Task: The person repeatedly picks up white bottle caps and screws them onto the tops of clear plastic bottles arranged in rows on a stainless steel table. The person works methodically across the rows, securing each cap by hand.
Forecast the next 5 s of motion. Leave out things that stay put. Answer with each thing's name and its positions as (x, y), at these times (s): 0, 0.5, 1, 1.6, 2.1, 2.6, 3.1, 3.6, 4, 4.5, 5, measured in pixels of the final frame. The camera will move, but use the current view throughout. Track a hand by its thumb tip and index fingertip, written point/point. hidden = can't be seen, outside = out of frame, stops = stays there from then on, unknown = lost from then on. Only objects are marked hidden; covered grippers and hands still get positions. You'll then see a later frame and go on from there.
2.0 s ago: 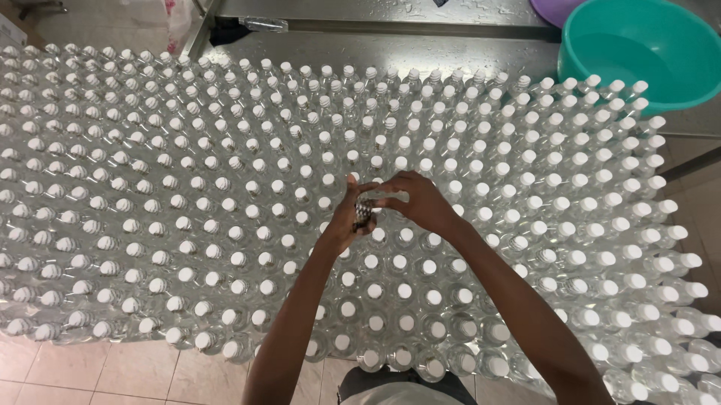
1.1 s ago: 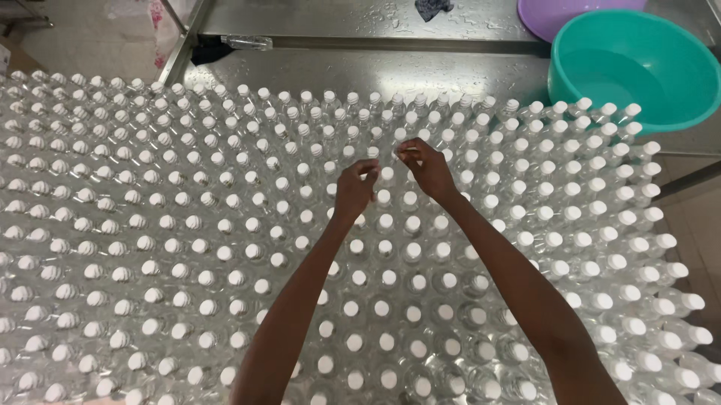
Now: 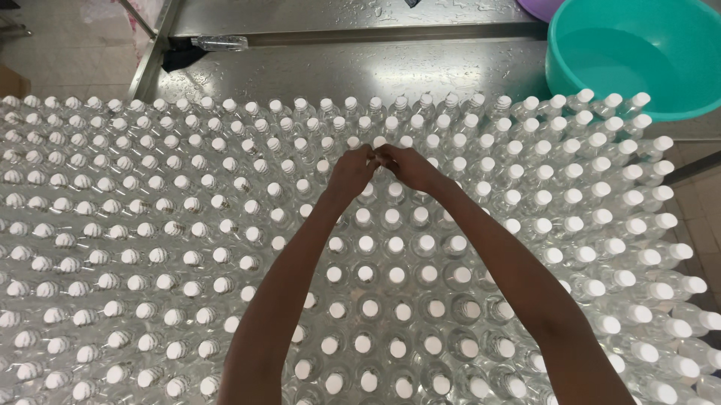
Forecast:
clear plastic cap seal: (377, 158) (383, 160) (363, 164) (371, 165) (375, 159) (373, 154) (369, 154) (373, 155) (376, 161) (377, 162) (369, 161)
left hand: (378, 156)/(372, 160) (386, 170)/(376, 142) (355, 176)/(348, 138) (369, 179)/(365, 162) (378, 159)/(377, 157) (370, 161)/(366, 150) (364, 158)/(363, 147) (372, 152)/(369, 156) (371, 160)/(373, 158) (370, 158)/(371, 157) (361, 154)/(363, 144)
right hand: (381, 159)/(377, 154) (385, 162)/(374, 151) (370, 173)/(367, 157) (379, 152)/(366, 148) (381, 160)/(378, 144) (378, 159)/(373, 143) (378, 154)/(367, 144) (378, 155)/(369, 148) (379, 164)/(375, 156) (382, 171)/(377, 159) (378, 174)/(369, 161)

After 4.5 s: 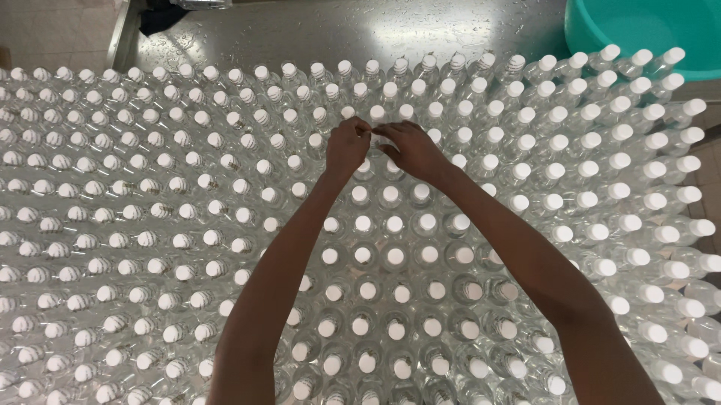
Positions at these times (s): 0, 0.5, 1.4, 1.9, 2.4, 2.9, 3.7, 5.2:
stack of printed plastic cap seals: hidden hidden (314, 208) (324, 255) (327, 231) hidden hidden hidden
clear plastic cap seal: hidden hidden hidden (325, 245) (347, 202) (348, 157) (356, 161) (335, 170)
left hand: (366, 131)/(368, 129) (355, 128)/(358, 116) (290, 169)/(327, 170) (314, 206)/(336, 232) (337, 201)/(343, 194) (349, 148)/(346, 146) (351, 154)/(352, 153) (321, 166)/(323, 160)
right hand: (379, 146)/(373, 133) (375, 149)/(364, 135) (326, 199)/(326, 178) (328, 252)/(327, 234) (355, 201)/(344, 186) (357, 163)/(342, 153) (360, 174)/(354, 156) (362, 174)/(350, 165)

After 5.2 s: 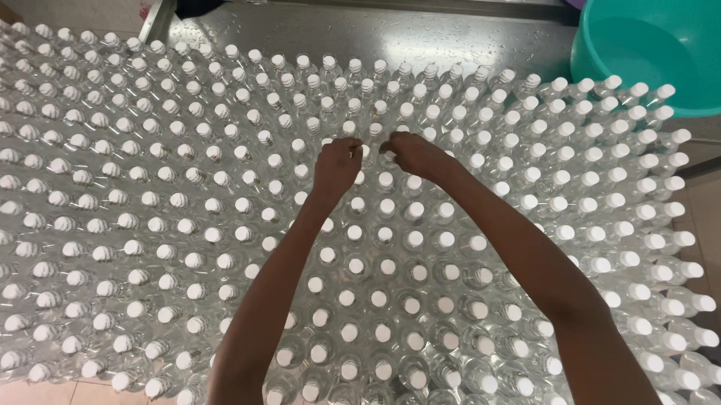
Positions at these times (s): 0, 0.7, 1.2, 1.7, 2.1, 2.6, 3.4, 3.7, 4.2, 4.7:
stack of printed plastic cap seals: hidden (315, 223) (343, 272) (360, 253) hidden hidden hidden hidden hidden hidden
clear plastic cap seal: hidden hidden hidden (370, 239) (379, 197) (382, 174) (385, 172) (385, 173) (383, 174) (388, 181)
left hand: (359, 147)/(360, 143) (291, 179)/(329, 185) (343, 226)/(356, 257) (355, 216)/(382, 232) (374, 197)/(371, 193) (376, 169)/(379, 163) (380, 169)/(380, 163) (383, 171)/(383, 166) (377, 168)/(377, 166) (384, 173)/(383, 175)
right hand: (394, 160)/(383, 151) (366, 181)/(359, 165) (348, 270)/(349, 258) (377, 243)/(372, 227) (390, 204)/(380, 190) (395, 180)/(383, 167) (396, 177)/(386, 169) (394, 175)/(383, 166) (394, 175)/(383, 168) (395, 185)/(389, 171)

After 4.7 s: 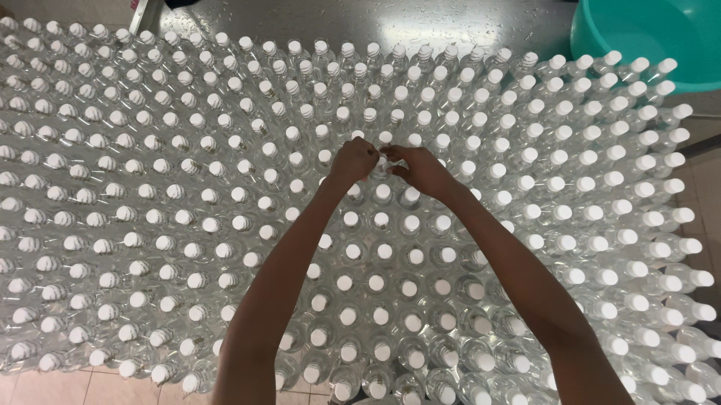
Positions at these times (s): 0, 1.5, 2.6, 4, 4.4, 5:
clear plastic cap seal: hidden hidden (349, 208) (383, 208) (383, 203) (377, 205)
left hand: (379, 156)/(378, 158) (299, 183)/(338, 190) (362, 178)/(365, 170) (380, 198)/(382, 184) (382, 198)/(379, 178) (378, 196)/(375, 184)
right hand: (389, 166)/(383, 153) (349, 198)/(348, 180) (388, 181)/(374, 166) (390, 202)/(385, 179) stops

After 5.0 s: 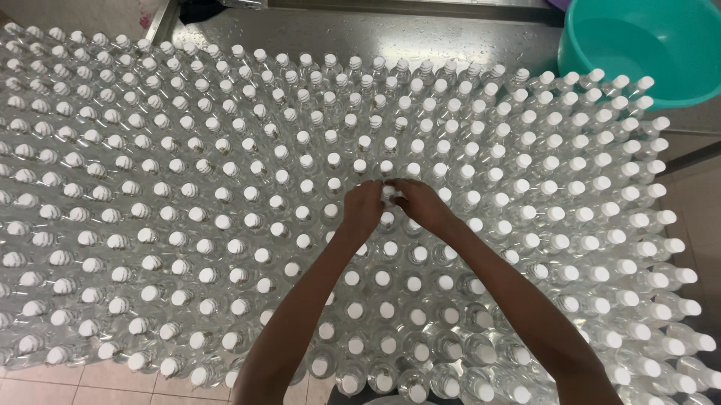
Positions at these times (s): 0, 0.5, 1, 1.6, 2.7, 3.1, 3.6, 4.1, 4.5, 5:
stack of printed plastic cap seals: hidden hidden (322, 231) (343, 262) hidden hidden hidden hidden hidden hidden
clear plastic cap seal: (389, 192) (343, 221) (343, 221) hidden hidden hidden hidden hidden hidden hidden
clear plastic cap seal: hidden hidden hidden hidden (404, 191) (410, 191) (411, 193) (418, 195) stops
left hand: (382, 197)/(379, 185) (344, 205)/(340, 189) (334, 215)/(336, 204) (332, 216)/(360, 244) (392, 199)/(398, 189) (407, 189)/(410, 177) (411, 189)/(411, 187) (412, 190)/(409, 191) (413, 197)/(413, 191) (409, 199)/(415, 177)
right hand: (390, 199)/(385, 181) (386, 202)/(375, 191) (385, 203)/(375, 197) (344, 264)/(343, 243) (424, 194)/(411, 181) (422, 190)/(413, 180) (424, 204)/(416, 192) (420, 204)/(422, 190) (419, 212)/(419, 196) (420, 201)/(417, 178)

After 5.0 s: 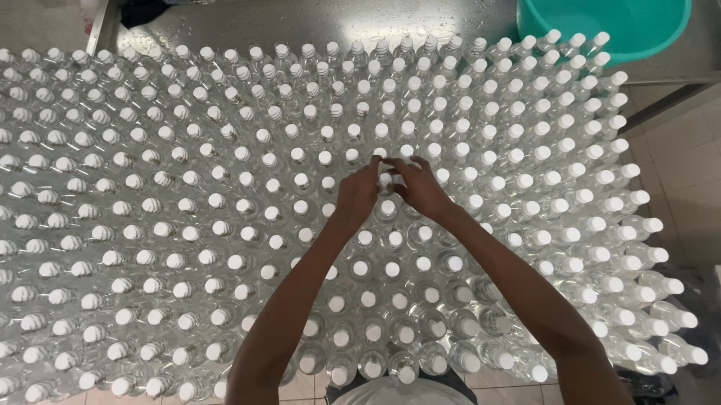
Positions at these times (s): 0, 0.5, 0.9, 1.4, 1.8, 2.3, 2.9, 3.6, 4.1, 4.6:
stack of printed plastic cap seals: hidden hidden hidden (329, 219) (336, 246) (356, 313) hidden hidden hidden hidden
clear plastic cap seal: (385, 179) (386, 179) (361, 179) hidden hidden hidden hidden hidden hidden hidden
clear plastic cap seal: hidden hidden hidden hidden hidden hidden (373, 198) (371, 152) (377, 155) (381, 155)
left hand: (377, 184)/(380, 160) (379, 183)/(382, 156) (358, 189)/(359, 157) (340, 198)/(336, 181) (313, 199)/(356, 214) (357, 266)/(373, 291) (355, 214)/(360, 203) (367, 158)/(366, 140) (377, 160)/(373, 141) (373, 160)/(374, 146)
right hand: (390, 185)/(383, 161) (389, 191)/(380, 169) (387, 190)/(377, 180) (389, 195)/(371, 182) (341, 251)/(340, 227) (361, 308)/(358, 297) (397, 201)/(383, 187) (383, 151)/(374, 146) (384, 157)/(374, 148) (383, 164)/(380, 150)

